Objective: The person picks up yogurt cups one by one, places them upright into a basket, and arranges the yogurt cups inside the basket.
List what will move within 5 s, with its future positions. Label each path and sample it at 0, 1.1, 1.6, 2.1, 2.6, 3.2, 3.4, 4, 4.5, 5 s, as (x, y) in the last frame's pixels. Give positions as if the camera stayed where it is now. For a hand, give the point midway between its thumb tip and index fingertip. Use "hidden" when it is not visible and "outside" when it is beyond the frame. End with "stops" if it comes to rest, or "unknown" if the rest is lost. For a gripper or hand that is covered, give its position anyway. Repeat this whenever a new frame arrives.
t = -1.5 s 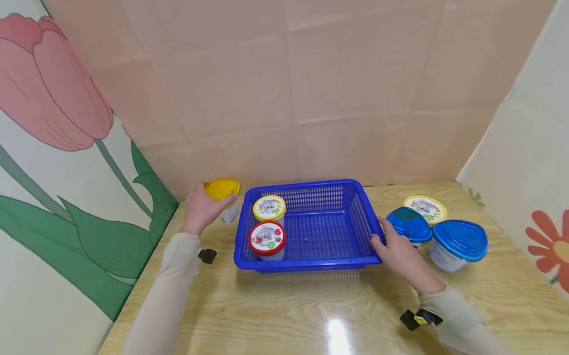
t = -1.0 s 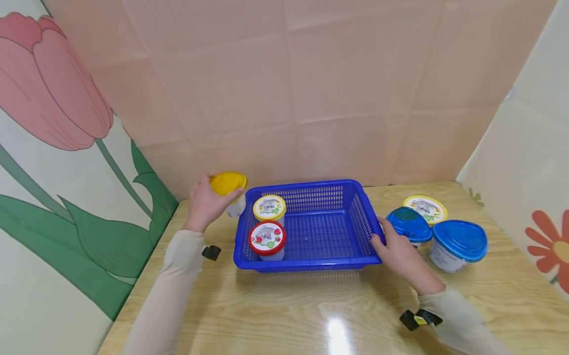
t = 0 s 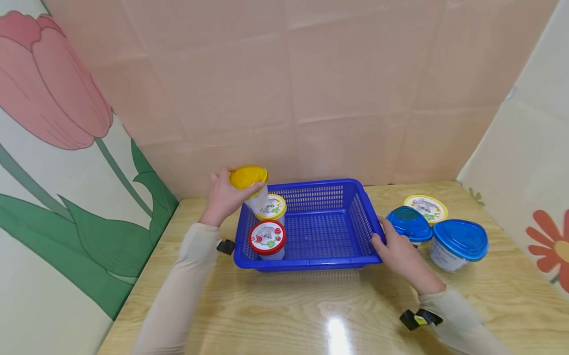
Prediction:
yogurt cup with plain yellow triangular lid: (252, 185) (280, 184) (294, 190) (297, 197) (299, 201) (302, 206) stops
left hand: (258, 178) (287, 176) (300, 182) (305, 188) (308, 191) (312, 198) (312, 199) (308, 196) stops

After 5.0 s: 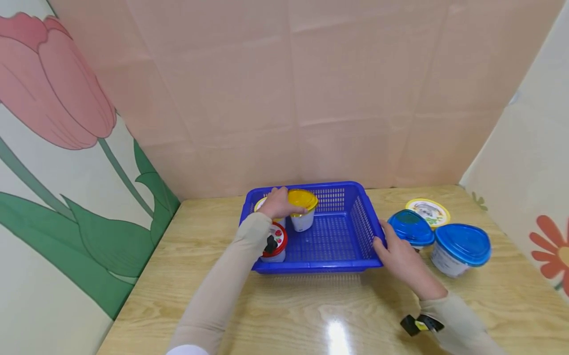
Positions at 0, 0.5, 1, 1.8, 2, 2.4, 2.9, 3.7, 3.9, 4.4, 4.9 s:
left hand: (308, 201) (305, 197) (281, 202) (253, 218) (254, 219) (254, 222) stops
right hand: (388, 227) (388, 228) (389, 229) (389, 228) (388, 229) (389, 230) (395, 228) (421, 227) (421, 228) (420, 231) (419, 232)

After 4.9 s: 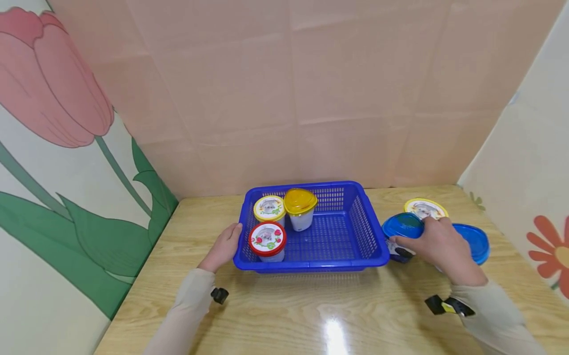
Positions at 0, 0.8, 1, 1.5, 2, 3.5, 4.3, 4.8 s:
blueberry yogurt cup with blue-green lid: (402, 235) (404, 234) (405, 231) (409, 219) (405, 203) (345, 211) (318, 226) (307, 229)
right hand: (418, 232) (422, 229) (423, 225) (427, 214) (426, 200) (360, 202) (329, 214) (319, 217)

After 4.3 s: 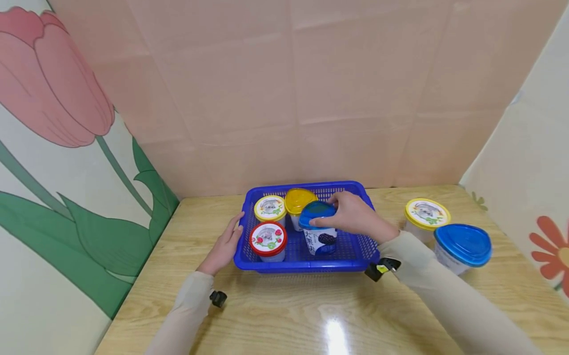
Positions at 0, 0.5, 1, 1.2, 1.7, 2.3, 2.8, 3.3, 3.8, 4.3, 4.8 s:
blueberry yogurt cup with blue-green lid: (319, 226) (307, 229) (302, 232) (302, 233) stops
right hand: (330, 214) (320, 217) (315, 222) (316, 225) (317, 228) (316, 228) (317, 231) (318, 232) (343, 223) (386, 216) (442, 223)

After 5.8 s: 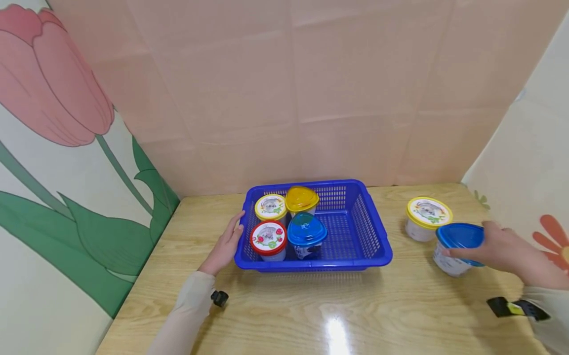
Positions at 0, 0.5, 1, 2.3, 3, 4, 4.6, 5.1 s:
white yogurt cup with blue triangular lid: (459, 248) (459, 248) (461, 250) (472, 228) (468, 211) (440, 197) (415, 190) (391, 185)
right hand: (481, 238) (484, 242) (488, 242) (500, 219) (494, 199) (466, 185) (433, 177) (409, 171)

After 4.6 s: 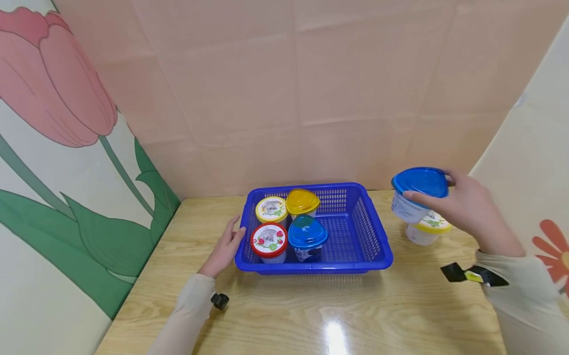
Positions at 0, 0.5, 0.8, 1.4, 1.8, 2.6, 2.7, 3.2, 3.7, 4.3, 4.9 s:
white yogurt cup with blue triangular lid: (416, 192) (393, 187) (379, 186) (359, 186) (349, 189) (337, 202) (337, 202) (337, 207) stops
right hand: (433, 180) (409, 174) (398, 172) (377, 174) (366, 177) (352, 193) (352, 193) (352, 197) stops

